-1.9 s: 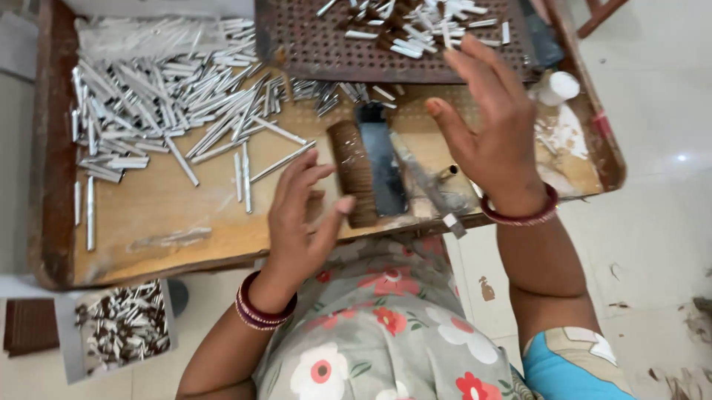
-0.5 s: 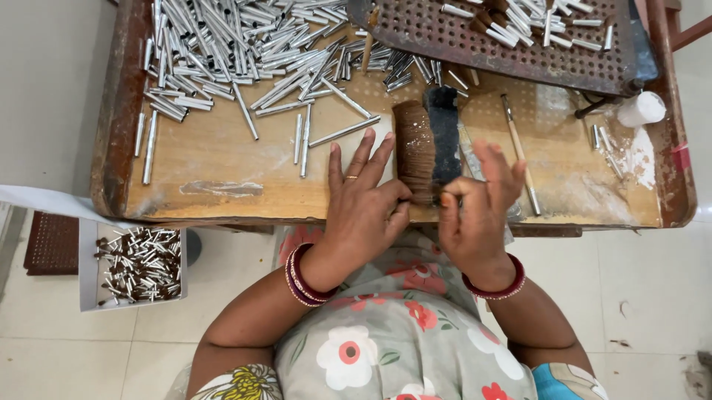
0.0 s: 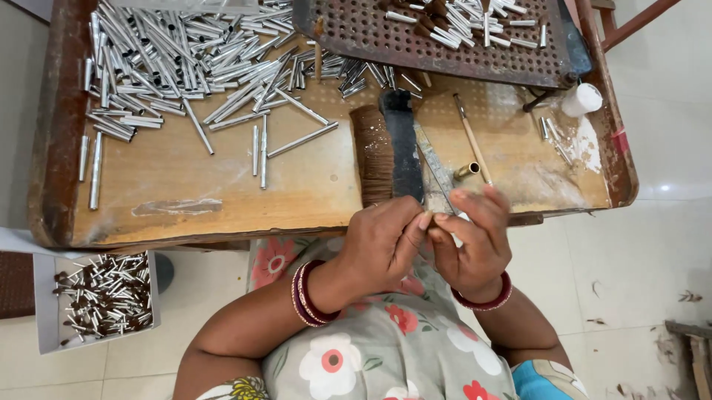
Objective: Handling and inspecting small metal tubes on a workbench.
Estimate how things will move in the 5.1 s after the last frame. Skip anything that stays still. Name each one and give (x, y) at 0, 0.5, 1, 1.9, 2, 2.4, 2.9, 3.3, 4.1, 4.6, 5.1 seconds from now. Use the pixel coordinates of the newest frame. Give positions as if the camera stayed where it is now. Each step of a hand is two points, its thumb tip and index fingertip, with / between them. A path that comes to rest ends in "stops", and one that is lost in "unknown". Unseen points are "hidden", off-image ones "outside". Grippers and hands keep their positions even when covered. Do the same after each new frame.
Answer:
small brass cylinder mould: (466, 171) (466, 171) (471, 174) (481, 179) (482, 179) (479, 178) (480, 170) (473, 170) stops
small tuft of brown bristles: (432, 218) (484, 177) hidden hidden hidden hidden hidden (481, 167) (470, 218) hidden hidden
left hand: (429, 217)/(420, 225) (475, 187)/(463, 144) (457, 192)/(482, 140) (383, 208)/(376, 138) (388, 203)/(369, 138) (361, 166)/(350, 174) (359, 168)/(350, 162) (396, 182)/(387, 174) (459, 212)/(453, 221) (318, 124)/(316, 113) (249, 106)/(255, 106)
right hand: (432, 223)/(440, 220) (498, 176)/(497, 176) (480, 182)/(478, 177) (463, 183)/(477, 175) (461, 182)/(476, 173) (460, 181)/(477, 173) (464, 175)/(483, 158) (479, 161)/(486, 166) (464, 234)/(468, 205) (496, 211)/(499, 203) (509, 208)/(510, 201)

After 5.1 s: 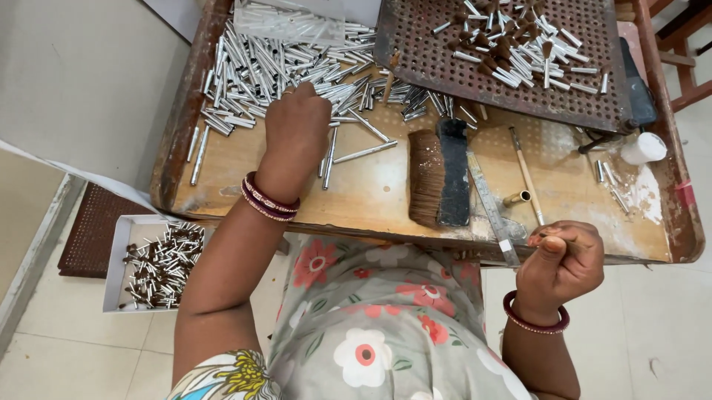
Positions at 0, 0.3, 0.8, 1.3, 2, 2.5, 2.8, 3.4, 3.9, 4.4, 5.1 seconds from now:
thin wooden stick with metal tips: (526, 176) (526, 176) (526, 176) (526, 176) (526, 176) (526, 176) (526, 176) (526, 176) (532, 170) (479, 241) (564, 185)
short silver metal tube: hidden hidden (487, 250) (479, 249) (473, 252) (473, 251) (476, 254) (476, 229) (428, 205) (430, 202) (470, 242)
small tuft of brown bristles: hidden hidden (509, 253) (497, 254) (488, 256) (495, 256) (492, 257) hidden hidden hidden (457, 231)
left hand: (315, 120)/(320, 121) (309, 118)/(315, 101) (481, 238)/(483, 236) (469, 253)/(478, 241) (460, 251)/(470, 242) (466, 254)/(469, 244) (468, 260)/(472, 247) (434, 220)/(446, 211) (425, 208)/(428, 201) (424, 205)/(429, 198) (468, 248)/(463, 240)
right hand: (551, 241)/(552, 236) (556, 244)/(555, 238) (532, 255)/(530, 247) (519, 256)/(511, 246) (481, 261)/(491, 247) (500, 295)/(524, 231) (477, 313)/(500, 238) (494, 243)/(502, 234) (535, 181)/(544, 180) (496, 254)/(506, 249) (486, 258)/(496, 236)

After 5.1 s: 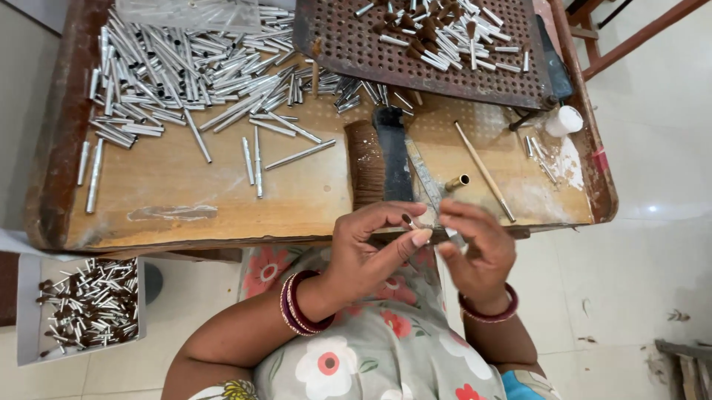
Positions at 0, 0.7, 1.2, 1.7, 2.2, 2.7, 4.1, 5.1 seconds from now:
short silver metal tube: (422, 229) (428, 251) (436, 248) (474, 257) (465, 262) (427, 238) hidden hidden
small tuft of brown bristles: (407, 220) (425, 232) (436, 239) (469, 246) (459, 247) (424, 221) hidden hidden
left hand: (420, 236)/(414, 228) (410, 226)/(416, 234) (434, 252)/(432, 248) (434, 282)/(433, 267) (417, 277)/(419, 265) (426, 243)/(420, 248) (355, 214)/(352, 180) (429, 228)/(424, 228)
right hand: (439, 242)/(446, 218) (427, 263)/(436, 248) (425, 262)/(434, 262) (476, 255)/(480, 250) (474, 269)/(470, 261) (422, 279)/(426, 266) (375, 206)/(381, 202) (430, 241)/(438, 221)

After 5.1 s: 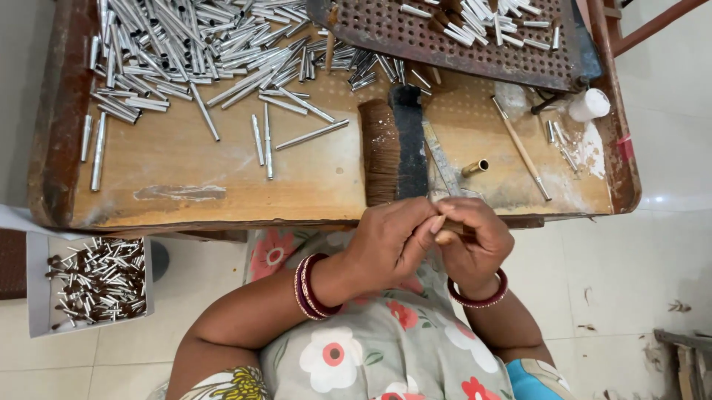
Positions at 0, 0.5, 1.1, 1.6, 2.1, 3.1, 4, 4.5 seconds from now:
small tuft of brown bristles: (448, 224) (482, 173) hidden hidden hidden (483, 171) (485, 221) (480, 222)
left hand: (440, 223)/(434, 222) (473, 188)/(486, 129) (451, 226)/(488, 144) (383, 148)/(375, 133) (370, 153)/(358, 146) (370, 158)/(358, 152) (472, 211)/(465, 218) (341, 127)/(345, 113)
right hand: (439, 235)/(447, 214) (495, 171)/(492, 169) (478, 187)/(482, 171) (465, 180)/(477, 170) (463, 176)/(480, 172) (483, 163)/(488, 163) (470, 232)/(474, 207) (504, 215)/(504, 209)

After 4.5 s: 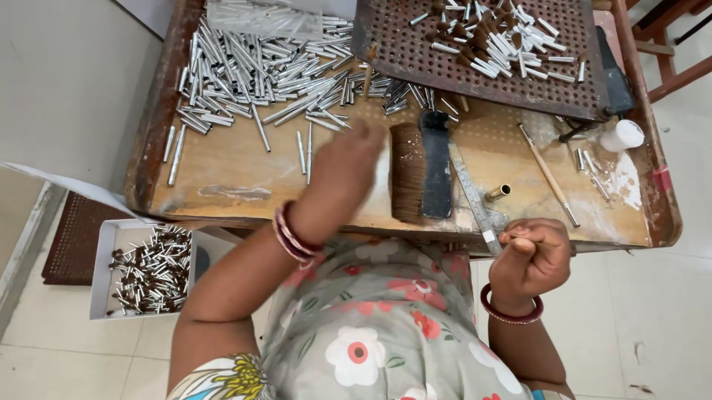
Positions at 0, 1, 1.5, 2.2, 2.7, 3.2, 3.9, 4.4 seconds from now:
thin wooden stick with metal tips: (548, 176) (548, 176) (548, 176) (548, 176) (548, 176) (548, 176) (536, 167) (449, 220)
short silver metal tube: hidden (472, 240) (469, 243) (462, 240) (465, 248) (461, 209) (391, 187) (402, 185)
left hand: (371, 152)/(376, 140) (444, 243)/(464, 228) (452, 245)/(465, 231) (451, 244)/(457, 231) (458, 253)/(463, 240) (403, 186)/(410, 166) (388, 190)/(389, 183) (397, 188)/(401, 182)
right hand: (521, 237)/(523, 234) (510, 247)/(497, 240) (478, 253)/(488, 244) (494, 288)/(519, 224) (472, 253)/(482, 241) (475, 223)/(479, 218) (536, 174)/(546, 172) (462, 230)/(468, 225)

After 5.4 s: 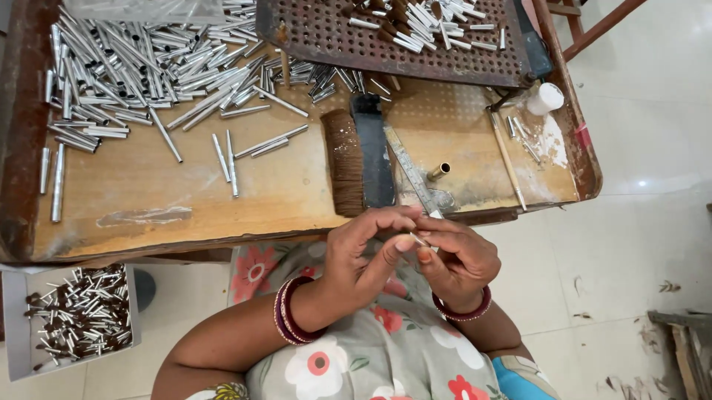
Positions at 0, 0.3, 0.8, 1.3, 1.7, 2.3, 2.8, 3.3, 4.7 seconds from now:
short silver metal tube: (424, 243) (419, 247) (419, 249) (431, 255) (458, 259) (438, 261) hidden hidden hidden
small tuft of brown bristles: (409, 231) (414, 234) (421, 237) (427, 241) (449, 243) (433, 245) hidden hidden hidden
left hand: (407, 242)/(408, 225) (399, 230)/(411, 231) (404, 236)/(414, 232) (429, 264)/(425, 253) (413, 288)/(416, 261) (435, 267)/(432, 261) (368, 210)/(362, 183) (360, 212)/(343, 145) (336, 213)/(332, 184)
right hand: (420, 248)/(425, 232) (420, 255)/(429, 242) (417, 257)/(427, 247) (432, 265)/(448, 256) (467, 266)/(463, 256) (444, 270)/(460, 269) (412, 193)/(415, 183) (393, 207)/(398, 192) (358, 202)/(363, 199)

